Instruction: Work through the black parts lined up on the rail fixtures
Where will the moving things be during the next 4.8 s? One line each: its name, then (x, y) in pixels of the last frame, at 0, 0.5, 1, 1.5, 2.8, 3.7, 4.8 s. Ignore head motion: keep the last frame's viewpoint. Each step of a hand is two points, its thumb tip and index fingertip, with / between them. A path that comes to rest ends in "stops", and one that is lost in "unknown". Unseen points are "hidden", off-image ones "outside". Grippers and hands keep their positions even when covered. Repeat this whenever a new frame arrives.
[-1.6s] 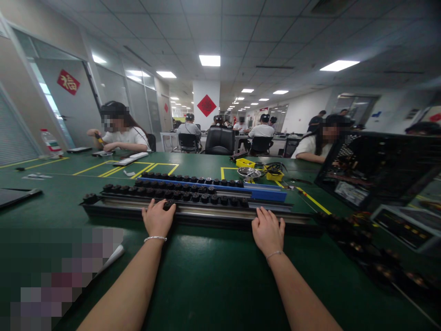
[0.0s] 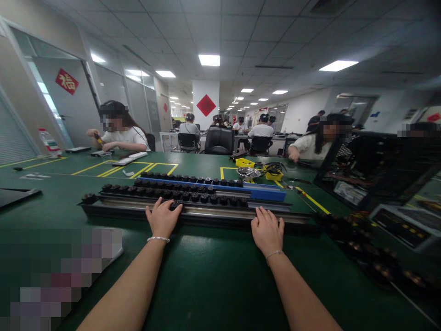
small black roller part: (174, 206) (175, 205) (176, 206) (178, 206) (181, 206) (183, 206) (186, 206)
left hand: (180, 205)/(176, 202) (182, 205)/(177, 203) (183, 205)/(179, 203) (184, 205)/(179, 203) (187, 205)/(181, 203) (189, 206)/(185, 204) (192, 206)/(187, 204)

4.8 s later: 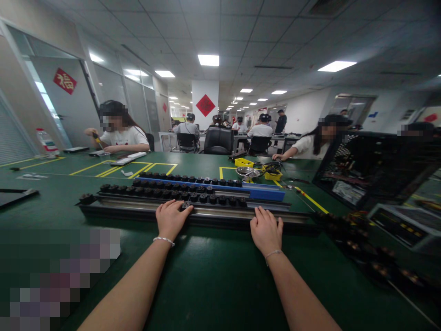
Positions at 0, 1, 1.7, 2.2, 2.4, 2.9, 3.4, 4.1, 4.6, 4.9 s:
small black roller part: (185, 206) (187, 206) (189, 207) (191, 207) (191, 207) (192, 207) (193, 207) (196, 207) stops
left hand: (191, 206)/(186, 204) (193, 206)/(188, 204) (193, 208)/(189, 203) (194, 208)/(191, 204) (195, 208)/(191, 205) (195, 208)/(192, 204) (196, 209)/(192, 205) (198, 210)/(194, 205) stops

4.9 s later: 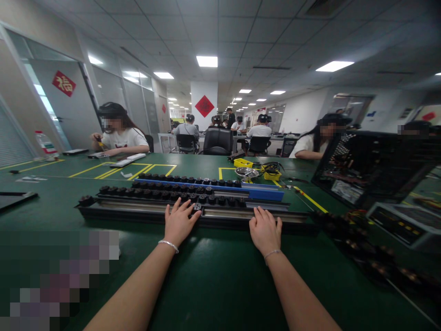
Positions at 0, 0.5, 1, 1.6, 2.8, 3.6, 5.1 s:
small black roller part: (197, 209) (199, 209) (202, 209) (203, 209) (208, 211) (210, 210) (216, 211)
left hand: (199, 212)/(196, 207) (202, 213)/(198, 207) (203, 214)/(200, 206) (202, 213)/(201, 209) (206, 217)/(205, 208) (210, 221)/(208, 208) (210, 225)/(211, 216)

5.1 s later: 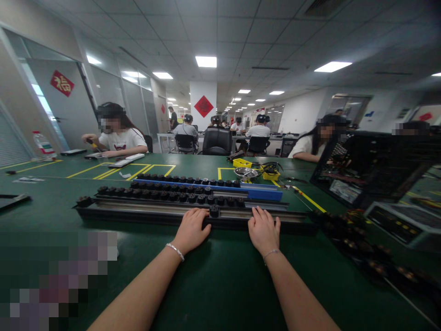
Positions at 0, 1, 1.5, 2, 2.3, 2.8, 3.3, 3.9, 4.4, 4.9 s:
small black roller part: (214, 211) (217, 211) (218, 211) (220, 212) (221, 212) (222, 212) (223, 212) (226, 211) stops
left hand: (209, 225)/(210, 217) (210, 227)/(212, 217) (212, 227)/(214, 216) (214, 229)/(216, 217) (215, 229)/(216, 217) (216, 230)/(219, 217) (217, 230)/(220, 217) (219, 231)/(223, 215) stops

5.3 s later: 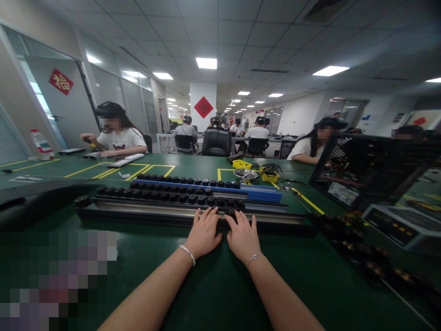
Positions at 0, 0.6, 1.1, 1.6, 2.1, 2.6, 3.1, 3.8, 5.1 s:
small black roller part: (229, 211) (231, 212) (232, 212) (233, 212) (236, 212) (240, 212) (241, 212) (242, 212) (246, 213)
right hand: (231, 231)/(225, 217) (232, 232)/(224, 216) (232, 231)/(225, 216) (234, 231)/(227, 216) (236, 230)/(229, 217) (239, 229)/(233, 217) (240, 228)/(234, 217) (241, 229)/(235, 217) (243, 227)/(238, 216)

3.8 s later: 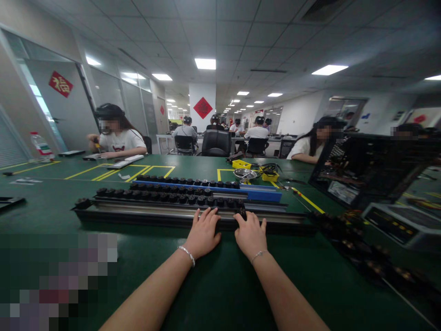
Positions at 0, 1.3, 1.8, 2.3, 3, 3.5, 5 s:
small black roller part: (242, 212) (245, 213) (247, 214) (248, 214) (249, 214) (251, 214) (257, 215)
right hand: (241, 229)/(235, 217) (243, 227)/(238, 216) (242, 225)/(240, 216) (244, 228)/(239, 215) (247, 228)/(241, 215) (248, 226)/(243, 215) (250, 218)/(250, 218)

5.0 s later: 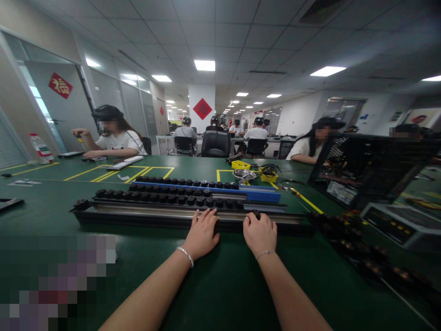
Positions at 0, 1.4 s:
right hand: (249, 219)/(249, 219) (256, 216)/(259, 212)

